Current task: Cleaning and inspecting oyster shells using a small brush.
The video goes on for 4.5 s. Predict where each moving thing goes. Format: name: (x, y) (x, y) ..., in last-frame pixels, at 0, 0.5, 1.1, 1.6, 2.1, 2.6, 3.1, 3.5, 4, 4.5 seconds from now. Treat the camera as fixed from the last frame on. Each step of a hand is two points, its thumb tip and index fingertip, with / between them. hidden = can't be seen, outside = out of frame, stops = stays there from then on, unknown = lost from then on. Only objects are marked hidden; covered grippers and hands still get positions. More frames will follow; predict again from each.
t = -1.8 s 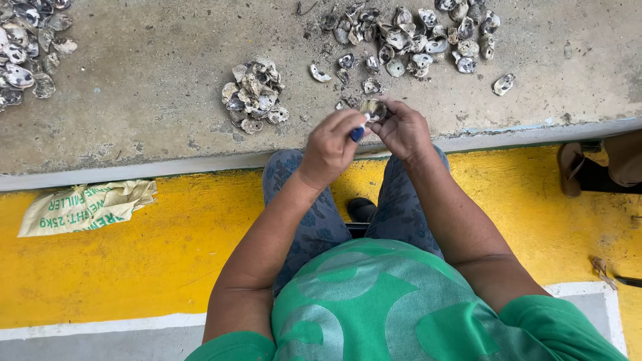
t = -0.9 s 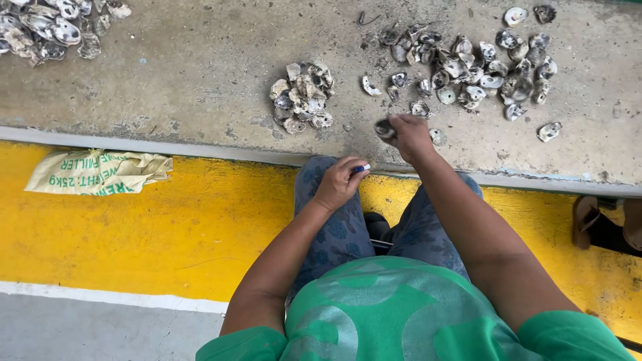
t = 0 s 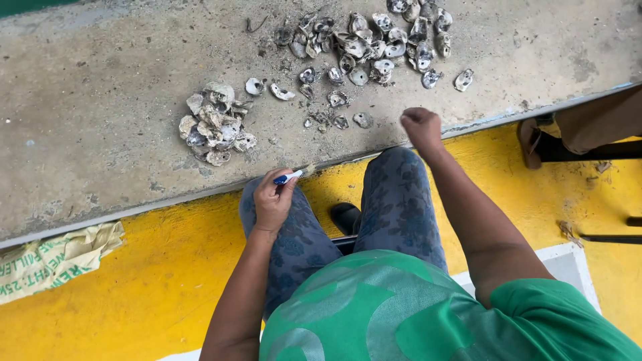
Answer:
small brush with blue and white handle: (291, 176) (290, 178) (290, 177) (291, 175) (291, 176) (289, 175) (290, 173) (291, 173) (324, 137) (350, 137)
rough beige oyster shell: hidden hidden hidden hidden hidden (390, 72) (394, 77) (393, 84) (371, 105) (359, 124)
small dark purple oyster shell: (308, 75) (308, 75) (328, 57) (335, 54) stops
left hand: (295, 177)/(291, 171) (294, 177)/(291, 172) (294, 178)/(290, 172) (295, 176)/(291, 170) (296, 177)/(292, 171) (294, 176)/(289, 171) (296, 174)/(291, 169) (293, 173)/(289, 168) (326, 146)/(325, 136) (352, 147)/(351, 134)
right hand: (400, 119)/(400, 114) (324, 103)/(321, 93) (352, 90)/(332, 65) (330, 132)/(315, 126) (381, 81)/(379, 73) (390, 71)/(390, 63) (410, 75)/(403, 71) (410, 80)/(405, 80) (395, 89)/(373, 94) (377, 108)/(360, 110)

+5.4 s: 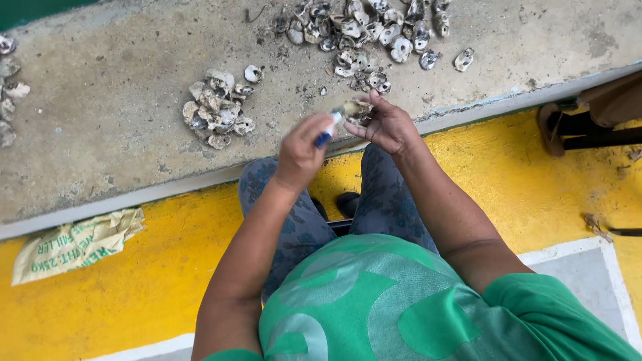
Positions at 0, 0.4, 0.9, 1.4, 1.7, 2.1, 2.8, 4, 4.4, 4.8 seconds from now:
small brush with blue and white handle: (334, 122) (318, 116) (344, 132) (319, 112) (315, 104) (321, 110) (324, 110) (331, 115) (313, 110) (324, 116)
left hand: (331, 132)/(333, 120) (319, 126)/(315, 115) (343, 143)/(342, 132) (321, 116)/(319, 111) (319, 114)/(318, 107) (323, 116)/(323, 107) (324, 114)/(325, 109) (330, 121)/(329, 115) (315, 116)/(314, 107) (326, 122)/(325, 115)
right hand: (377, 90)/(357, 97) (371, 103)/(365, 99) (377, 112)/(366, 88) (374, 115)/(365, 83) (368, 123)/(360, 88) (360, 124)/(362, 76) (361, 122)/(356, 95) (370, 92)/(365, 95) (373, 94)/(364, 97) (371, 97)/(364, 102)

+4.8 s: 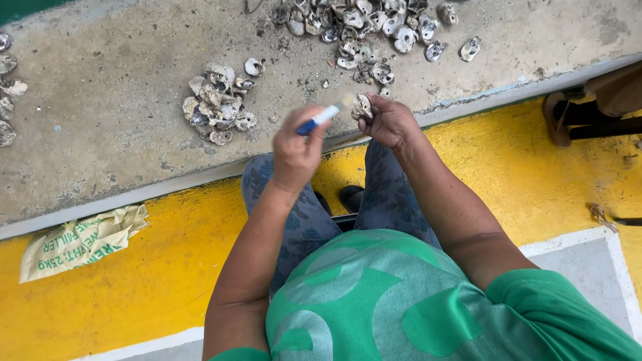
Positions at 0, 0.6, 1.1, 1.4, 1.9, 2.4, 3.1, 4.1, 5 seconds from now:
small brush with blue and white handle: (324, 116) (311, 107) (343, 145) (343, 151) (322, 116) (318, 111) (316, 117) (340, 138) (298, 106)
left hand: (326, 123)/(324, 115) (313, 111)/(312, 107) (335, 147)/(343, 136) (339, 152)/(344, 143) (321, 122)/(322, 115) (321, 115)/(318, 108) (317, 121)/(317, 116) (343, 145)/(342, 131) (301, 109)/(300, 105)
right hand: (371, 95)/(364, 100) (367, 98)/(357, 96) (367, 99)/(363, 96) (368, 96)/(358, 96) (363, 117)/(352, 94) (355, 128)/(349, 101) (370, 120)/(354, 101) (368, 93)/(364, 97) (366, 100)/(357, 100)

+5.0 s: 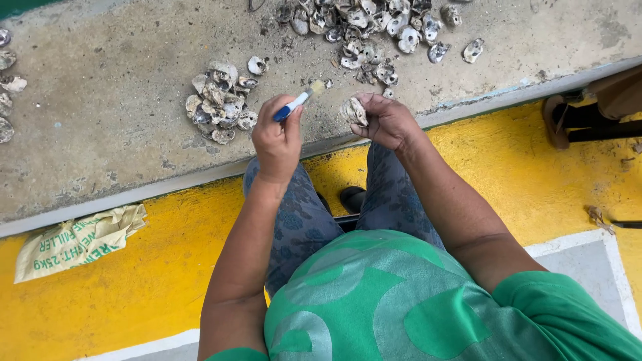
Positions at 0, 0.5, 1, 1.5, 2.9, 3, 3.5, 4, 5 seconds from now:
small brush with blue and white handle: (296, 102) (321, 126) (324, 120) (299, 136) (299, 155) (299, 154) (297, 152) (335, 129) (344, 137)
rough beige oyster shell: (354, 111) (354, 103) (354, 109) (347, 115) (257, 90) stops
dark and white oyster shell: hidden hidden hidden hidden (358, 54) (361, 54) (359, 53) (353, 96) (353, 106)
left hand: (299, 105)/(298, 101) (322, 134)/(321, 128) (325, 128)/(321, 114) (300, 140)/(298, 132) (299, 157)/(297, 151) (299, 157)/(297, 151) (297, 156)/(295, 151) (336, 135)/(336, 124) (345, 141)/(348, 128)
right hand: (365, 97)/(355, 97) (368, 89)/(351, 95) (364, 91)/(346, 104) (358, 100)/(350, 107) (350, 77)/(353, 69) (365, 67)/(366, 53) (362, 54)/(357, 52) (362, 94)/(357, 89) (362, 106)/(356, 102)

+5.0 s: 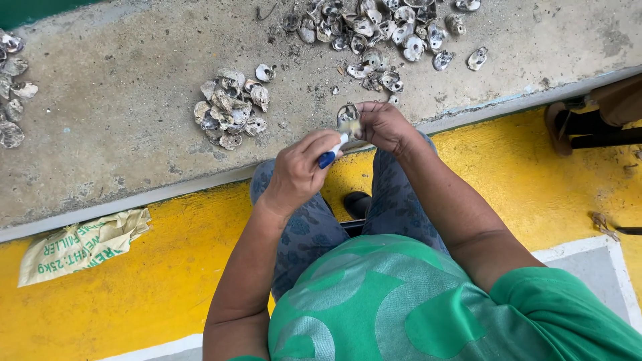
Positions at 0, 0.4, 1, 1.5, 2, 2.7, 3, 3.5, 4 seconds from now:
small brush with blue and white handle: (337, 146) (317, 148) (328, 153) (325, 150) (341, 150) (336, 145) (341, 147) (326, 145) (329, 155)
dark and white oyster shell: (348, 115) (350, 114) (345, 115) (351, 112) (356, 116) (359, 118) (360, 119) (361, 119) (291, 84)
left hand: (338, 151)/(341, 138) (320, 152)/(318, 145) (332, 158)/(329, 148) (328, 156)/(325, 144) (341, 157)/(340, 146) (336, 152)/(338, 141) (338, 154)/(341, 143) (329, 151)/(326, 139) (331, 160)/(328, 148)
right hand: (357, 115)/(352, 112) (362, 110)/(356, 112) (350, 125)/(348, 108) (354, 115)/(349, 104) (355, 110)/(354, 110) (366, 104)/(363, 107) (367, 103)/(362, 109) (367, 109)/(363, 110) (296, 69)/(297, 73)

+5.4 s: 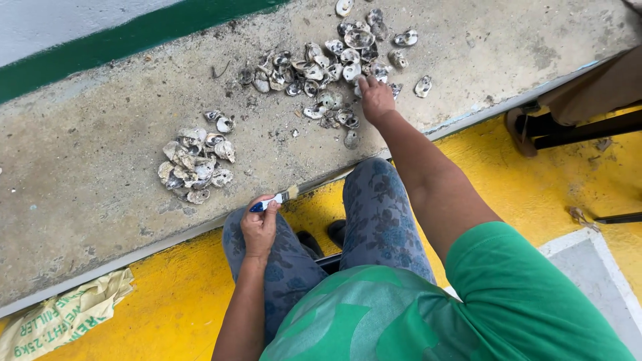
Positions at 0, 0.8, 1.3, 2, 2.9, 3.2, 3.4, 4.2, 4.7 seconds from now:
small brush with blue and white handle: (273, 201) (283, 189) (293, 181) (263, 177) (265, 178) (256, 176) (258, 174) (262, 158) (271, 165)
flat white oyster shell with hole: (360, 86) (317, 155) (314, 162) (304, 161) (303, 163) (301, 161) (298, 163) (297, 147) (285, 152)
left hand: (273, 202)/(272, 196) (283, 198)/(281, 186) (295, 187)/(292, 178) (262, 181)/(263, 173) (264, 184)/(265, 176) (254, 181)/(255, 173) (259, 176)/(260, 172) (258, 163)/(263, 154) (272, 169)/(275, 162)
right hand: (371, 96)/(360, 77) (336, 136)/(318, 144) (333, 140)/(318, 148) (322, 150)/(311, 138) (317, 160)/(310, 132) (318, 157)/(306, 138) (316, 156)/(305, 140) (317, 138)/(309, 129) (311, 133)/(303, 136)

